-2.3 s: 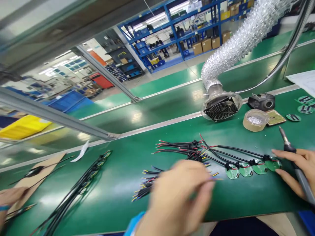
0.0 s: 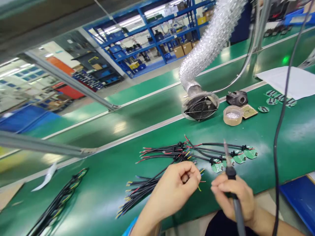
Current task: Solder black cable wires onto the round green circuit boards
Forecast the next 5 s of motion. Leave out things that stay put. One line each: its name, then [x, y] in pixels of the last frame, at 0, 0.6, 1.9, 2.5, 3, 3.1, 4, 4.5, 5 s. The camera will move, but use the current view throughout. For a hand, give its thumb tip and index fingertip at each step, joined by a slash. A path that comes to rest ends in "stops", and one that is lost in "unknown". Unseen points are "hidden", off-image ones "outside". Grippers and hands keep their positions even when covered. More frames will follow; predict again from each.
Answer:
soldering iron: [235, 195] [241, 171] [242, 174] [243, 176] [241, 181] [241, 181] [244, 180] [242, 181] [251, 183]
black cable with yellow and blue leads: [167, 187] [185, 177] [188, 180] stops
left hand: [205, 178]/[202, 186] [211, 164]/[213, 167] [210, 168]/[212, 170] [210, 167]/[212, 170] [211, 167]/[212, 171] [210, 167]/[212, 170] [213, 169]/[214, 172] stops
right hand: [219, 185]/[218, 185] [233, 165]/[225, 159] [235, 172]/[228, 168] [237, 173]/[230, 170] [232, 174]/[225, 172] [233, 175]/[226, 172] [235, 174]/[227, 171] [234, 176]/[227, 173] [246, 181]/[238, 178]

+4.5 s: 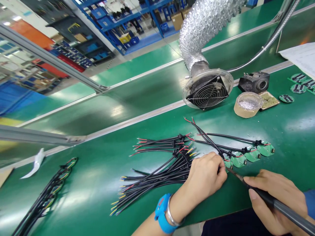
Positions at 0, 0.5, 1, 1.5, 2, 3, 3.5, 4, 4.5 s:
soldering iron: [268, 199] [280, 201] [279, 197] [277, 201] [276, 175] [265, 173] [266, 174] [274, 175] [279, 172]
black cable with yellow and blue leads: hidden hidden hidden hidden hidden [160, 164] [176, 167] [196, 174] [202, 173]
left hand: [220, 168]/[221, 172] [219, 169]/[222, 172] [222, 171]/[222, 173] [221, 171]/[222, 173] [223, 172]/[223, 174] [165, 156]/[170, 151] [190, 158]/[192, 156] [216, 169]/[210, 167] [251, 174]/[241, 172]
right hand: [255, 188]/[246, 185] [269, 194]/[260, 191] [262, 188]/[253, 182] [261, 191]/[252, 187] [256, 166]/[251, 153] [249, 168]/[246, 158] [250, 167]/[246, 157] [252, 168]/[250, 157] [256, 168]/[262, 157]

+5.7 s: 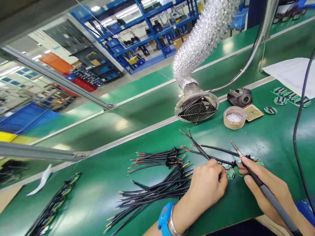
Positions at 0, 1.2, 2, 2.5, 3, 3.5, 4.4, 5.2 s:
soldering iron: [260, 184] [272, 202] [266, 205] [264, 209] [276, 218] [277, 211] [280, 219] [280, 200]
left hand: [222, 175]/[224, 179] [220, 172]/[222, 178] [225, 175]/[224, 177] [225, 174]/[223, 175] [223, 174]/[223, 175] [225, 177]/[223, 178] [223, 176]/[224, 178] [184, 167]/[187, 167]
right hand: [247, 177]/[242, 161] [260, 194]/[250, 191] [255, 193]/[245, 191] [253, 197]/[243, 194] [268, 208]/[257, 205] [265, 201]/[255, 199] [271, 210]/[260, 205] unknown

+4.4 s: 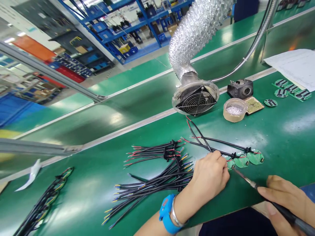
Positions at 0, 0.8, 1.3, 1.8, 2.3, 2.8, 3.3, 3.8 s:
soldering iron: [278, 206] [279, 189] [279, 178] [277, 187] [293, 183] [290, 185] [286, 193] [285, 197]
black cable with yellow and blue leads: hidden [155, 177] [201, 176] [196, 176] [200, 172] stops
left hand: [222, 167]/[222, 170] [183, 160]/[185, 160] [245, 174]/[241, 174] [235, 163]/[236, 168] [230, 160]/[232, 164] [231, 159]/[233, 164] [232, 161]/[234, 164] [233, 162]/[234, 163]

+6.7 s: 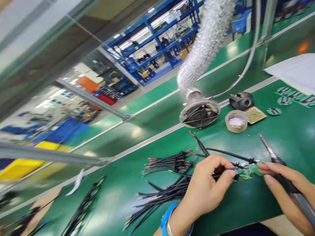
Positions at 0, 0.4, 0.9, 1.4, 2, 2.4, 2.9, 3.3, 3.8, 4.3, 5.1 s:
soldering iron: [288, 184] [307, 181] [314, 196] outside outside outside outside outside outside outside outside
strip of round green circuit boards with black cables: [239, 173] [245, 169] stops
black cable with yellow and blue leads: [192, 182] [218, 180] stops
left hand: [230, 170]/[231, 173] [272, 175]/[263, 175] [257, 169]/[258, 173] [251, 167]/[255, 173] [251, 167]/[255, 172] [251, 167]/[255, 172] [254, 171]/[258, 175] [253, 169]/[255, 172] [252, 170]/[255, 172] [257, 173]/[257, 175] [254, 172]/[257, 176]
right hand: [265, 177]/[264, 164] [275, 172]/[283, 163] [284, 184]/[287, 178] [302, 183]/[291, 173] [298, 184]/[288, 176] [313, 188]/[302, 179] [301, 191]/[291, 180] [299, 194]/[288, 185] outside/[308, 192] [313, 197]/[301, 187] outside/[306, 194]

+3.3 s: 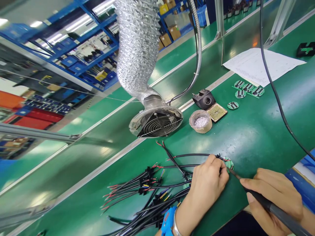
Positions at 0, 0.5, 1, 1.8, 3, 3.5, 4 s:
soldering iron: [266, 203] [279, 204] [275, 195] [282, 204] [260, 100] hidden hidden
strip of round green circuit boards with black cables: [216, 170] [216, 170] [216, 170] [216, 170] [137, 222] outside outside
left hand: [222, 168]/[223, 171] [220, 170]/[223, 172] [224, 173]/[225, 175] [223, 171]/[225, 175] [161, 228]/[159, 184] unknown
right hand: [253, 192]/[243, 187] [268, 199]/[258, 191] [264, 190]/[254, 184] [268, 196]/[258, 191] [248, 100]/[247, 94] unknown

